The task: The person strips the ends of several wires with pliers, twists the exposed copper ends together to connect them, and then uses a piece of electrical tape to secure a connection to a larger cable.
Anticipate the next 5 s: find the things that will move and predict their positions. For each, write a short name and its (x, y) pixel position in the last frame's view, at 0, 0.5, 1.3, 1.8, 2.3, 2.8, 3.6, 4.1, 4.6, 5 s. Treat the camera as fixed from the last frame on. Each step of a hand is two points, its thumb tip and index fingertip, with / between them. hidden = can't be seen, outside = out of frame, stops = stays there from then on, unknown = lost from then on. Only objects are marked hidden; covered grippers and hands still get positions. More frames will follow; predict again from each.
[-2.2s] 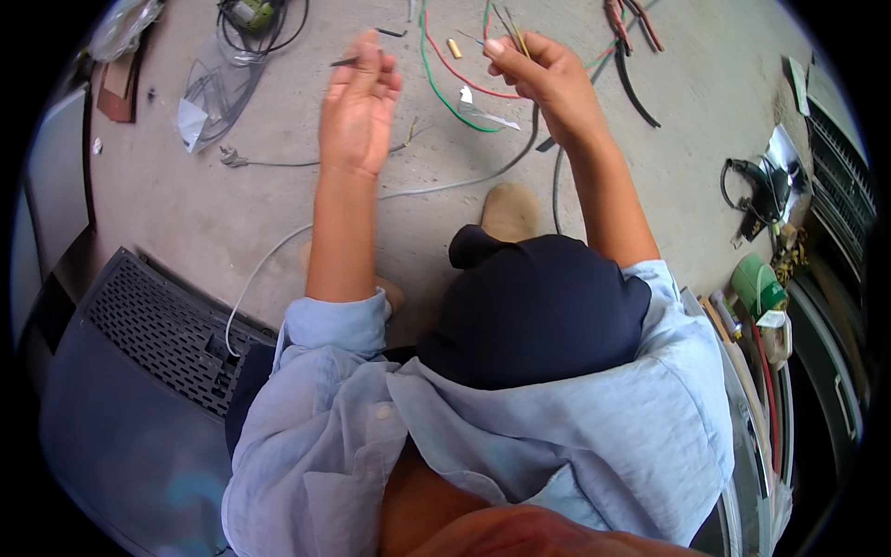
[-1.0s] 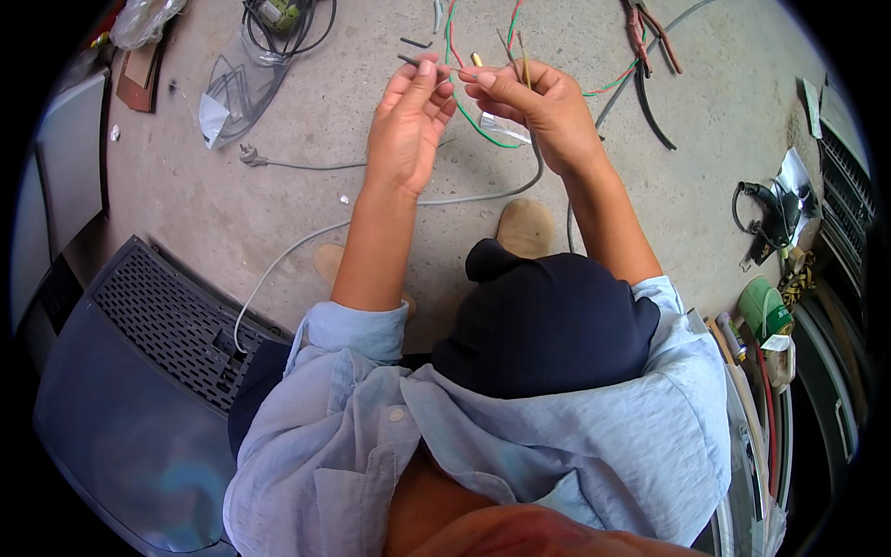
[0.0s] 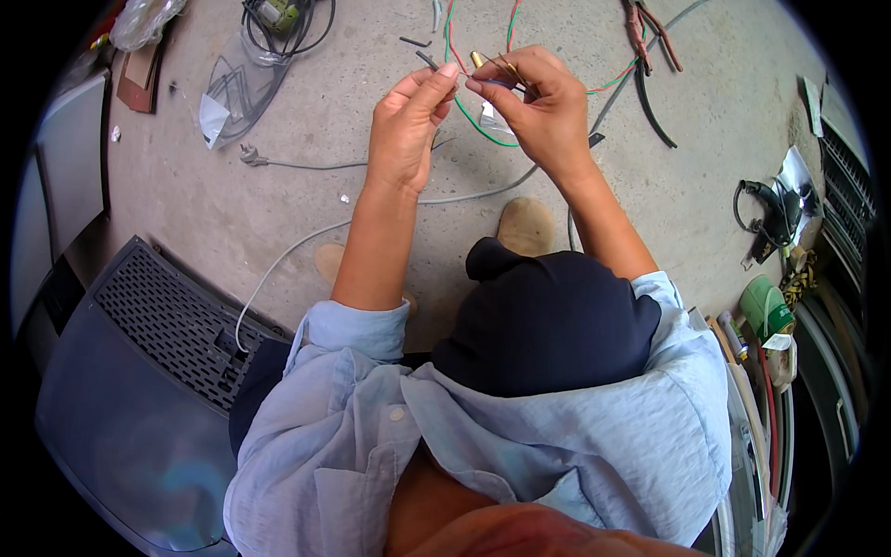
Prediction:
left hand: (448, 72)/(444, 73) (452, 73)/(449, 76) (457, 72)/(462, 69) (443, 66)/(452, 61) (428, 60)/(439, 57) (435, 63)/(447, 61) (453, 64)/(460, 60) (456, 66)/(461, 64) (440, 65)/(445, 62) (444, 66)/(449, 62)
right hand: (480, 86)/(486, 75) (482, 78)/(488, 75) (489, 71)/(483, 95) (482, 83)/(481, 83) (486, 77)/(479, 74) (487, 81)/(480, 78) (492, 80)/(484, 77) (492, 83)/(487, 83) (507, 82)/(502, 79) (497, 85)/(498, 80)

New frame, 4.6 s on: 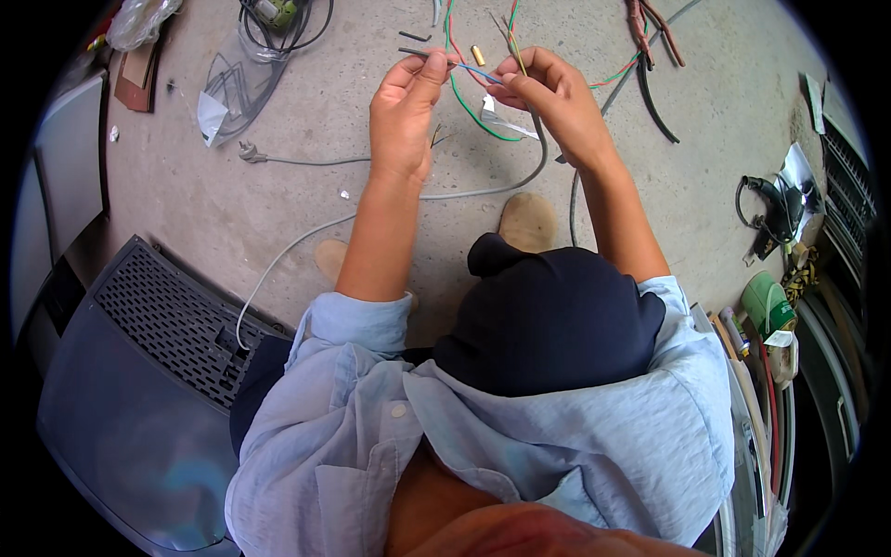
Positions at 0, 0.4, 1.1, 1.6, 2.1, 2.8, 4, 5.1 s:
black heat-shrink tube: (420, 53) (428, 56) (433, 58) (441, 63) (453, 63) (475, 67) hidden hidden
left hand: (441, 59)/(446, 56) (444, 60)/(450, 55) (452, 65)/(457, 64) (460, 69)/(463, 73) (469, 74)/(473, 74) (400, 29)/(396, 16) (450, 71)/(450, 69) (452, 92)/(453, 79)
right hand: (509, 75)/(503, 73) (498, 79)/(499, 74) (501, 84)/(504, 74) (507, 81)/(499, 65) (496, 88)/(499, 67) (484, 86)/(491, 68) (482, 81)/(486, 79) (495, 91)/(494, 96)

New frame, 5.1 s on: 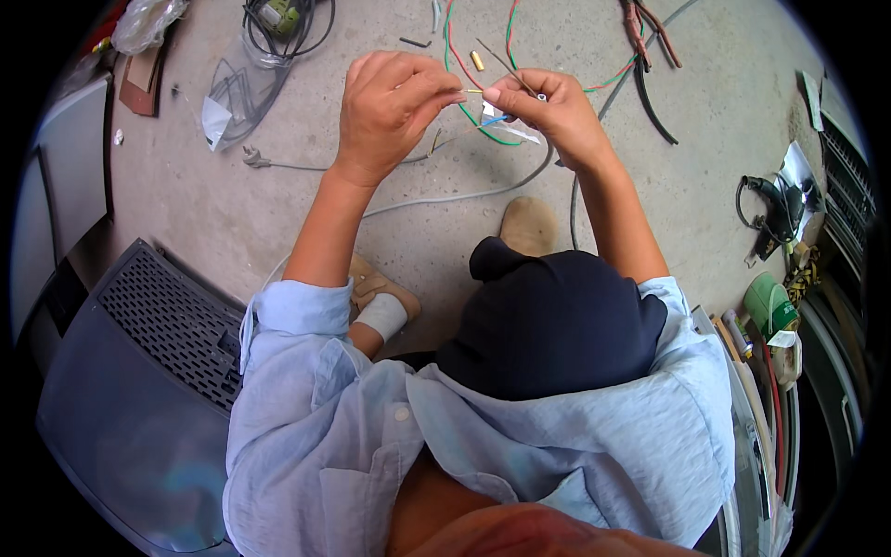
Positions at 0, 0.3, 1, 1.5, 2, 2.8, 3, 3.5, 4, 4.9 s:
black heat-shrink tube: (415, 43) (415, 43) (415, 43) (415, 43) (415, 43) (415, 43) (415, 43) (415, 43) (415, 43) (428, 56)
left hand: (451, 96)/(451, 84) (449, 94)/(447, 90) (446, 78)/(455, 113) (450, 92)/(453, 88) (454, 91)/(446, 91) (451, 84)/(441, 79) (444, 91)/(439, 87) (438, 87)/(433, 84) (416, 50)/(417, 39) (414, 54)/(423, 54)

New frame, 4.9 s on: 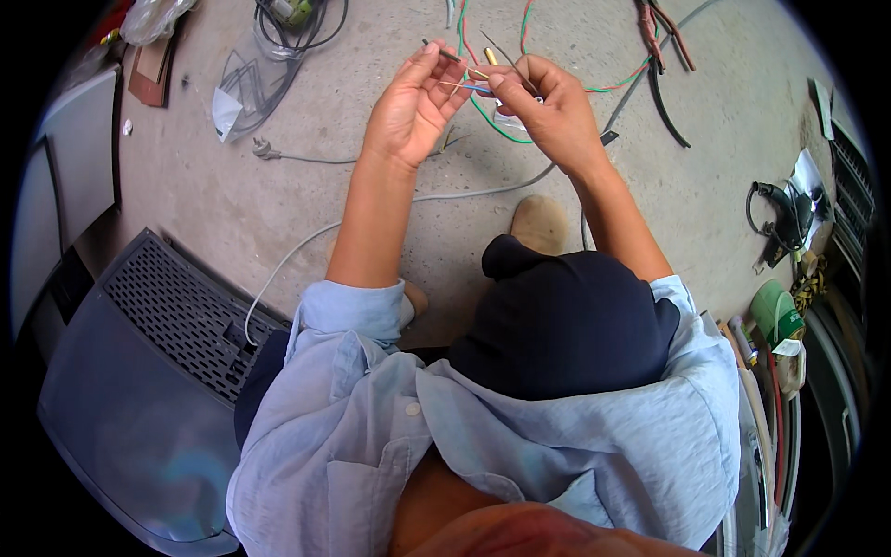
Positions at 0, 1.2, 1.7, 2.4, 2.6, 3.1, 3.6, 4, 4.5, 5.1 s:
black heat-shrink tube: hidden (493, 96) (493, 97) hidden hidden hidden (502, 89) (512, 82) (515, 86) (504, 86)
black heat-shrink tube: (443, 52) (454, 57) (455, 57) (462, 59) (462, 59) (466, 61) (466, 57) (468, 59) (467, 52) (484, 63)
left hand: (428, 49)/(437, 49) (436, 54)/(449, 53) (438, 54)/(449, 53) (447, 58)/(456, 56) (449, 58)/(458, 56) (450, 57)/(461, 58) (452, 56)/(457, 56) (466, 61)/(466, 58) (460, 53)/(464, 47) (482, 71)/(492, 59)
right hand: (497, 81)/(506, 93) (510, 83)/(518, 98) (509, 86)/(515, 100) (505, 80)/(506, 91) (505, 81)/(501, 85) (506, 83)/(500, 84) (515, 81)/(513, 80) (526, 69)/(506, 64) (524, 64)/(502, 56) (518, 67)/(496, 67)

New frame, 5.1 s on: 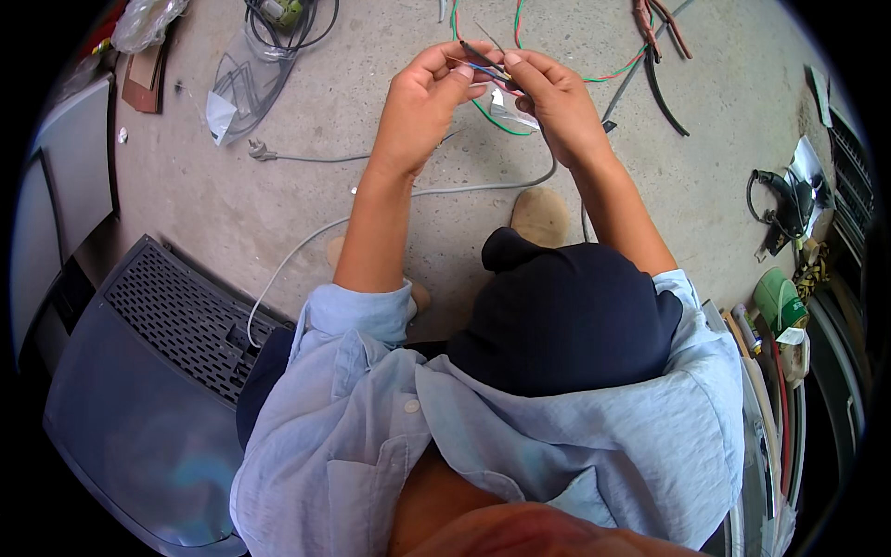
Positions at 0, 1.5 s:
black heat-shrink tube: (498, 78) (480, 78)
black heat-shrink tube: (477, 54) (446, 46)
left hand: (476, 63)/(485, 51) (464, 54)/(447, 46)
right hand: (512, 58)/(490, 59) (505, 76)/(506, 79)

